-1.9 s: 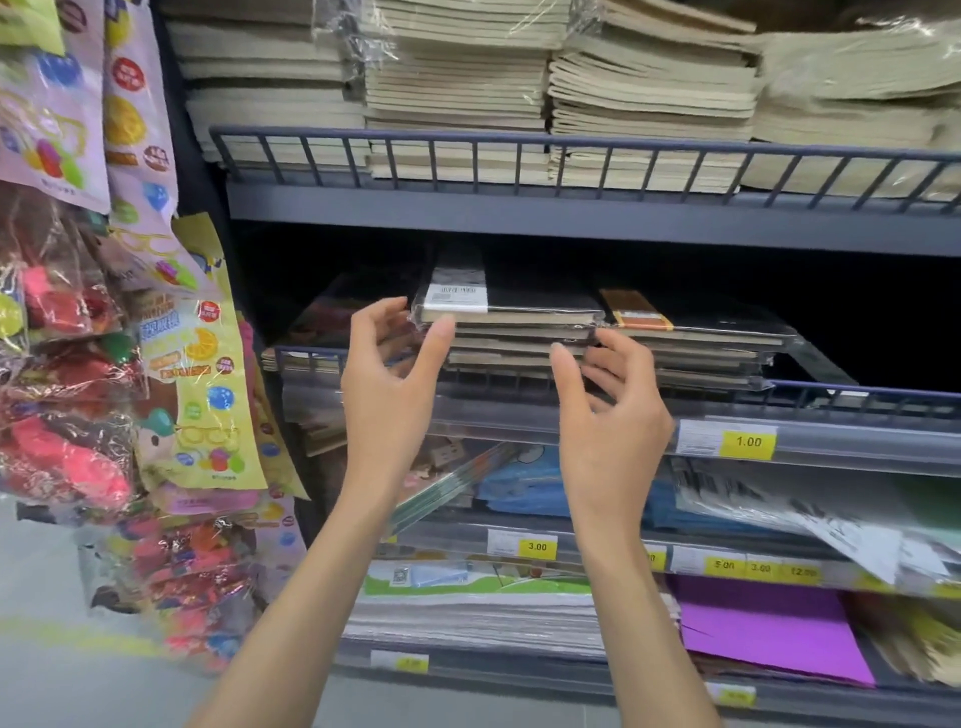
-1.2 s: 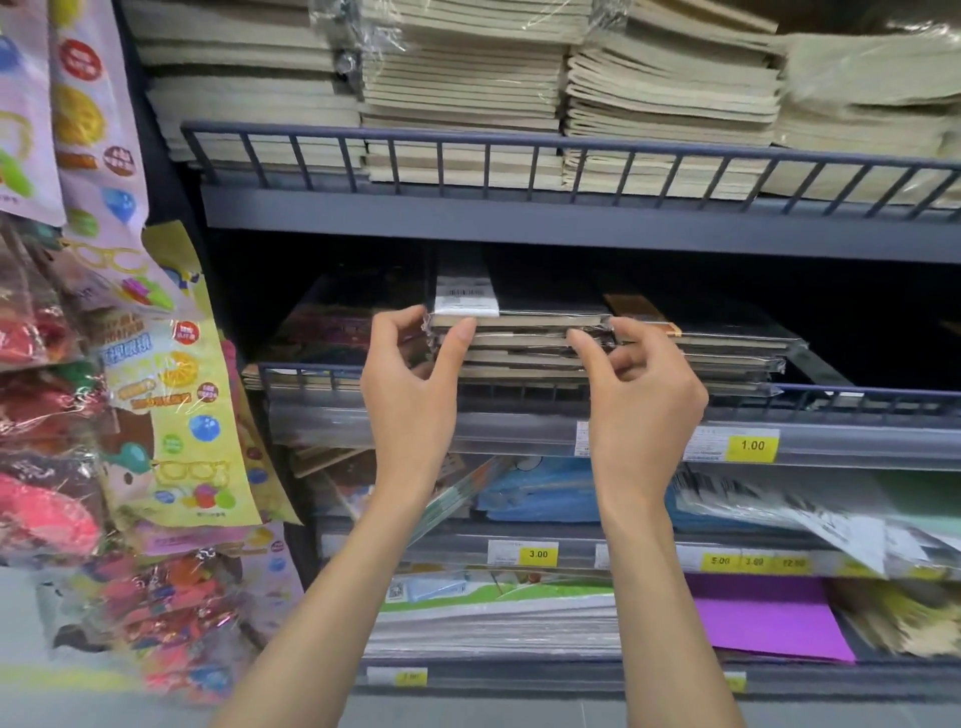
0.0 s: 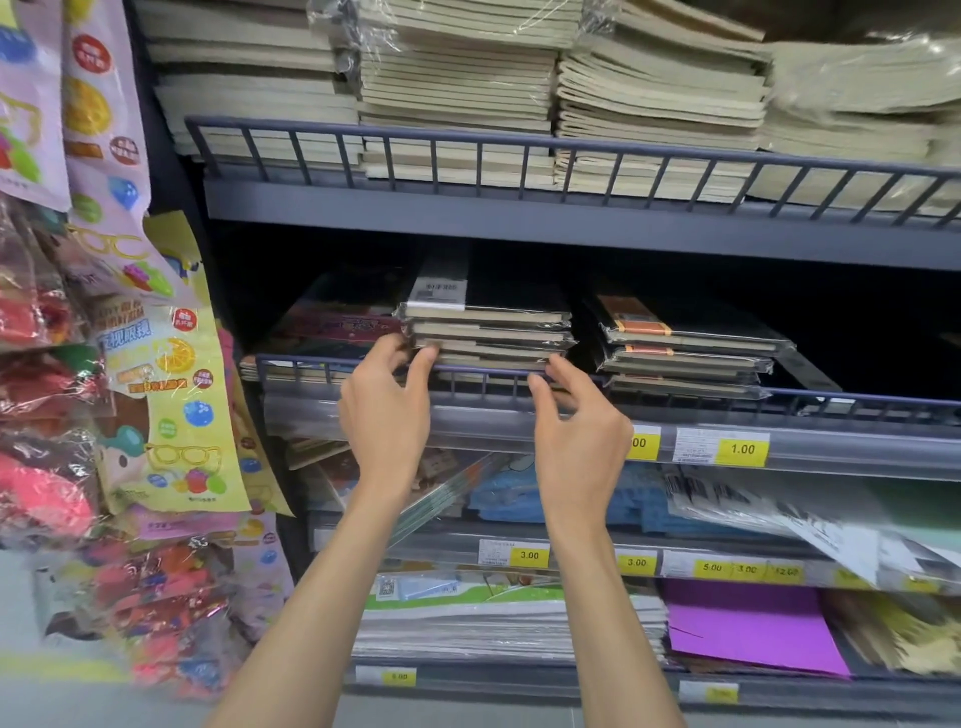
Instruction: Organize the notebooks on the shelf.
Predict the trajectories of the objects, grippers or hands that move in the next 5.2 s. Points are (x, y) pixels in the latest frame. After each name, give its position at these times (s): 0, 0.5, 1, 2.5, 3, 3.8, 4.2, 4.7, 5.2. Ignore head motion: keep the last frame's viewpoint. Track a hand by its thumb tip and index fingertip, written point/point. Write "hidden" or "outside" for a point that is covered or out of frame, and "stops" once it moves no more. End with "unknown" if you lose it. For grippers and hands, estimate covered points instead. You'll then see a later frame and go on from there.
left hand: (429, 342)/(411, 341) (446, 346)/(412, 330) (442, 329)/(414, 318) (435, 323)/(414, 310) (426, 321)/(416, 315) (424, 308)/(426, 317) (433, 338)/(415, 331) (439, 340)/(427, 341) (431, 340)/(423, 341)
right hand: (538, 374)/(555, 350) (568, 359)/(593, 337) (572, 358)/(606, 332) (566, 346)/(595, 326) (562, 345)/(579, 331) (566, 330)/(585, 312) (560, 342)/(590, 325) (562, 343)/(588, 332) (561, 352)/(572, 354)

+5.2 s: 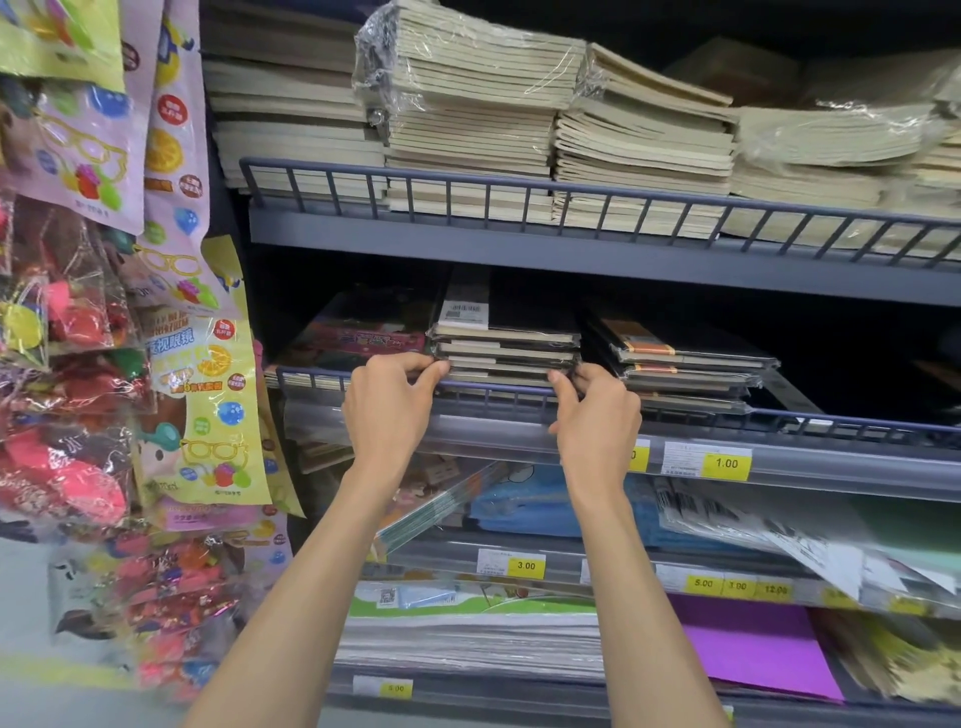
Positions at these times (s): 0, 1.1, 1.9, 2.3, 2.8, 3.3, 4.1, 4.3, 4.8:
left hand: (439, 354)/(432, 355) (568, 371)/(561, 356) (640, 365)/(599, 331) (626, 357)/(590, 335) (618, 388)/(590, 370) (610, 374)/(600, 381) (603, 380)/(600, 389) stops
right hand: (558, 369)/(569, 372) (726, 383)/(730, 380) (731, 375)/(758, 348) (717, 367)/(748, 347) (718, 402)/(740, 382) (709, 388)/(723, 382) (712, 395)/(720, 387) (703, 390)/(732, 367) (709, 396)/(746, 369)

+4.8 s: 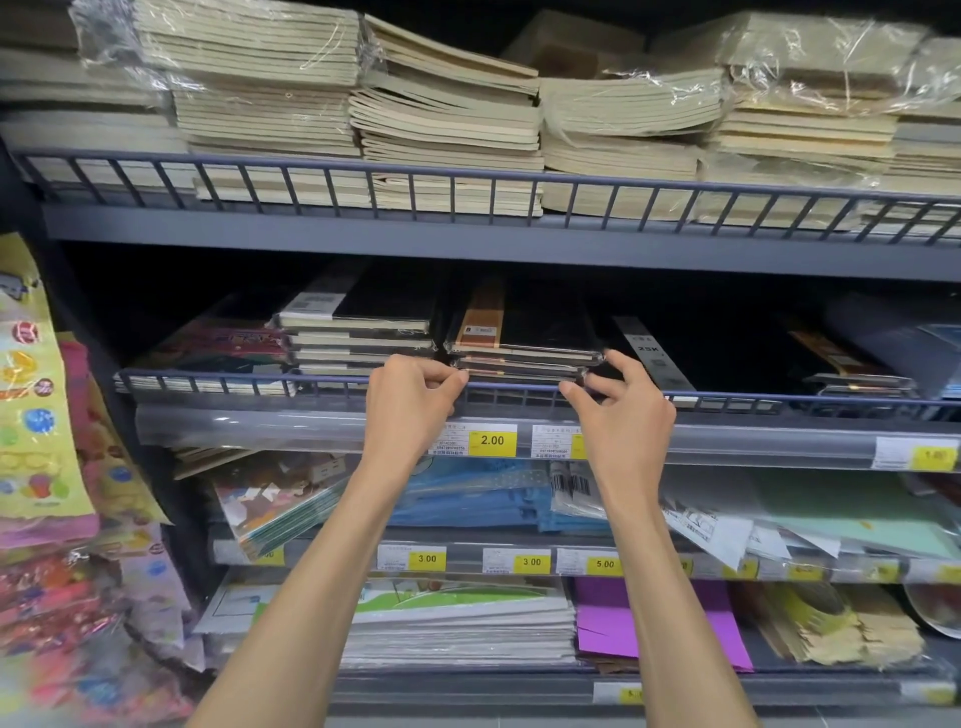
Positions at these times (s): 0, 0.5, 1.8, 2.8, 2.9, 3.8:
left hand: (462, 367)/(463, 372) (465, 355)/(457, 358) (468, 358)/(449, 356) (464, 346)/(459, 351) (461, 346)/(458, 350) (275, 318)/(270, 316)
right hand: (565, 376)/(607, 347) (572, 367)/(603, 350) (570, 350)/(590, 333) (587, 354)/(596, 341) (587, 354)/(597, 340) (404, 328)/(439, 307)

